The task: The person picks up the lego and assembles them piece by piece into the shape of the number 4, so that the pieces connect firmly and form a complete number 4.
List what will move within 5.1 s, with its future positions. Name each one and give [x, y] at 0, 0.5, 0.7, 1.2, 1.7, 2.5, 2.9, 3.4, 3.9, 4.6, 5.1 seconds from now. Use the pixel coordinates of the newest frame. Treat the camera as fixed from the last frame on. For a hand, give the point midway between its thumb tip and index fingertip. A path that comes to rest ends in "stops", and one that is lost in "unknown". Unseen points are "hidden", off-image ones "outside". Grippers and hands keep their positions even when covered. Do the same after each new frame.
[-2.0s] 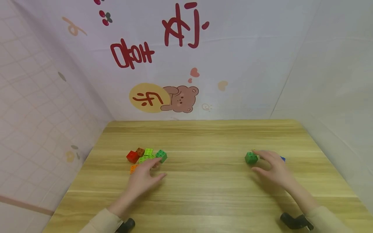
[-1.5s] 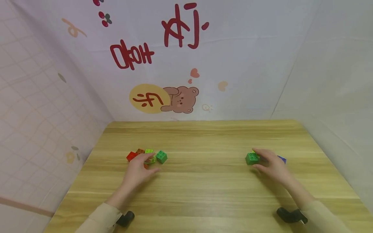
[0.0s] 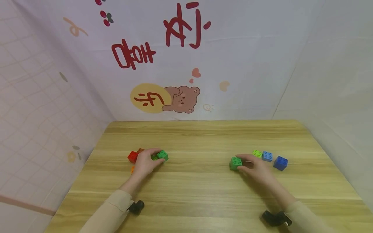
green square brick: [235, 163] [220, 165] [214, 167] [207, 168] [204, 168] stops
green square brick: [163, 156] [168, 157] [173, 158] [185, 160] [194, 160] [202, 161] stops
left hand: [163, 156] [168, 156] [173, 158] [186, 160] [197, 160] [204, 160] stops
right hand: [238, 163] [221, 165] [214, 167] [208, 169] [205, 169] stops

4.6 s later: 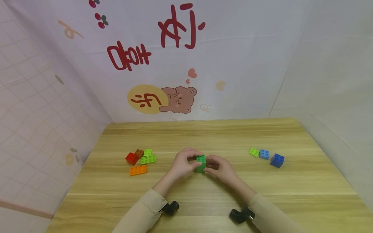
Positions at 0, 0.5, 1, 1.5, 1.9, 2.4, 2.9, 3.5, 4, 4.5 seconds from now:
left hand: [203, 160] [203, 160] [203, 160] [203, 160] [203, 161] [203, 161] [202, 160] [187, 160] [167, 161] [148, 161]

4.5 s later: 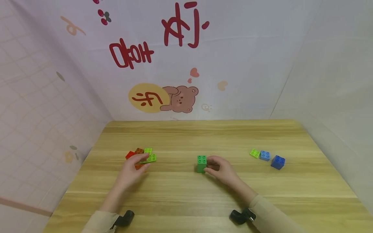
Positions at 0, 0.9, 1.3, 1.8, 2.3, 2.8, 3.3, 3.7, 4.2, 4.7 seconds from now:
long orange plate: [139, 167] [138, 169] [138, 169] [137, 171] [138, 171] [151, 170] [171, 167] [184, 163] [195, 157] [198, 156]
left hand: [149, 161] [141, 169] [141, 170] [141, 172] [142, 173] [155, 170] [176, 168] [189, 164] [200, 158] [203, 157]

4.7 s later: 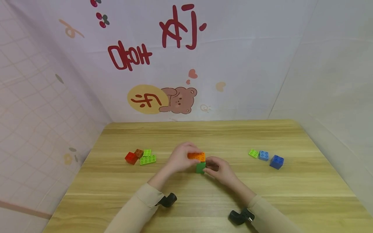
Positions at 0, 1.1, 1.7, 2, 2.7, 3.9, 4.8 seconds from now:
left hand: [202, 158] [203, 159] [202, 160] [202, 160] [203, 160] [202, 159] [172, 153]

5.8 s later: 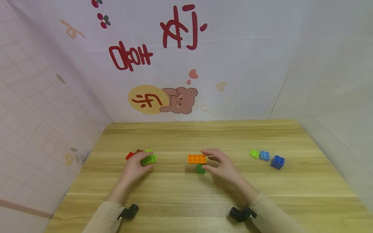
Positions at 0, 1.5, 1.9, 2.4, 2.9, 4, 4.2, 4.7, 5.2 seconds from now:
long lime green plate: [149, 160] [151, 162] [151, 163] [152, 164] [160, 163] [188, 156] stops
left hand: [153, 160] [154, 163] [154, 164] [154, 164] [164, 164] [193, 157] stops

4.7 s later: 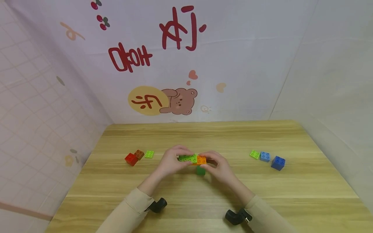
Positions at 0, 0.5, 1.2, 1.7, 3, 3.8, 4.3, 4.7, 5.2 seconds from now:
left hand: [194, 159] [194, 159] [193, 160] [193, 158] [152, 149] [154, 154] [155, 156] stops

